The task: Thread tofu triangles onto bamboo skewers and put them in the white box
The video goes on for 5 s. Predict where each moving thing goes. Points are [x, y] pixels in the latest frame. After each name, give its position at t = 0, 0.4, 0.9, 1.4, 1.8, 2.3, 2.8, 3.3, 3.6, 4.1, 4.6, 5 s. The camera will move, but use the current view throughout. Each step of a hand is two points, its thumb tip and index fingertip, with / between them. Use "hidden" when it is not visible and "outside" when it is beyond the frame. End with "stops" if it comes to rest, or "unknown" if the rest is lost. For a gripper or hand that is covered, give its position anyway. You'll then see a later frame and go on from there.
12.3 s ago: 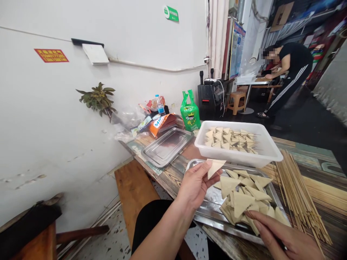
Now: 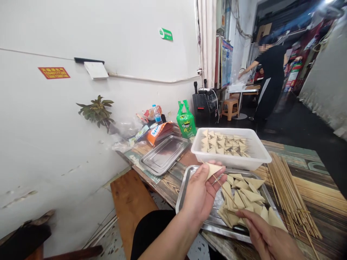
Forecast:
bamboo skewer: hidden [227, 187] [253, 172] [250, 175] [236, 182] [226, 190] [226, 190] [225, 188] [225, 189] [225, 189] [230, 187] [234, 182]
tofu triangle: [213, 170] [231, 184] [255, 171] [251, 175] [239, 184] [234, 198] [233, 198] [233, 196] [233, 198] [232, 197] [235, 195] [239, 184]
tofu triangle: hidden hidden hidden [229, 185] [215, 167] [199, 164] [198, 163] [201, 163] [200, 162] [205, 165] [220, 176] [226, 172]
left hand: [208, 165]/[213, 163] [226, 179]/[234, 178] [222, 184]/[218, 181] [234, 193]/[230, 184] [217, 168]/[216, 166] [197, 160]/[201, 159] [197, 159]/[201, 158] [199, 158]/[204, 158] [196, 156]/[202, 156] [201, 159]/[206, 160] [216, 168]/[220, 171] [218, 168]/[221, 167]

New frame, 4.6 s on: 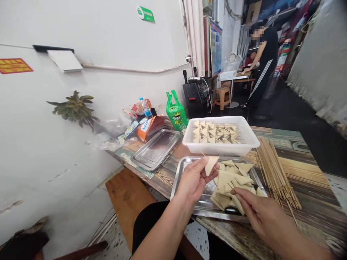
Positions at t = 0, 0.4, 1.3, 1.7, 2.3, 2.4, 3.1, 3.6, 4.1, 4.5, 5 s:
bamboo skewer: [221, 174] [225, 168] [239, 155] [221, 164] [215, 172] [215, 172] [216, 173] [216, 173] [217, 173] [217, 173] [219, 170]
tofu triangle: [226, 181] [230, 170] [243, 159] [229, 171] [224, 179] [224, 179] [225, 180] [224, 181] [225, 180] [225, 181] [226, 178]
tofu triangle: [211, 164] [217, 159] [231, 147] [217, 161] [212, 169] [212, 169] [212, 170] [211, 169] [213, 169] stops
tofu triangle: hidden hidden [219, 170] [196, 154] [189, 152] [189, 151] [190, 150] [193, 150] [197, 150] [199, 152] [205, 154]
left hand: [207, 157]/[211, 159] [208, 157]/[212, 156] [221, 176]/[219, 169] [197, 151]/[195, 151] [189, 150]/[191, 148] [188, 149]/[191, 148] [188, 147]/[192, 147] [191, 146]/[195, 146] [194, 147]/[198, 146] [196, 147]/[200, 146] [203, 150]/[207, 150]
right hand: [242, 198]/[231, 191] [245, 188]/[237, 182] [257, 179]/[248, 175] [247, 191]/[237, 185] [240, 194]/[232, 191] unknown

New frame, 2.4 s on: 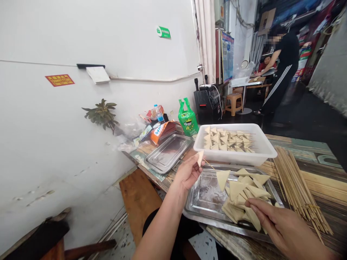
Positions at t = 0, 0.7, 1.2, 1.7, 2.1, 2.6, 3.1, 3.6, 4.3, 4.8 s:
bamboo skewer: [227, 181] [227, 182] [228, 182] [228, 182] [229, 182] [231, 180] [254, 144] [239, 129] [220, 132] hidden
tofu triangle: [236, 190] [237, 190] [237, 191] [237, 191] [238, 191] [238, 188] [267, 154] [243, 128] hidden hidden
tofu triangle: [223, 177] [223, 178] [223, 178] [224, 177] [224, 177] [226, 175] [252, 142] [234, 127] hidden hidden
tofu triangle: [200, 157] [201, 157] [204, 157] [208, 157] [210, 159] [216, 161] [242, 130] [226, 124] hidden hidden
left hand: [199, 155]/[202, 154] [199, 153]/[203, 153] [202, 153]/[206, 152] [205, 153]/[209, 153] [207, 154]/[211, 153] [215, 157]/[218, 158] [211, 174]/[208, 164] [212, 184]/[210, 176] [212, 187]/[211, 179] [212, 189]/[211, 182]

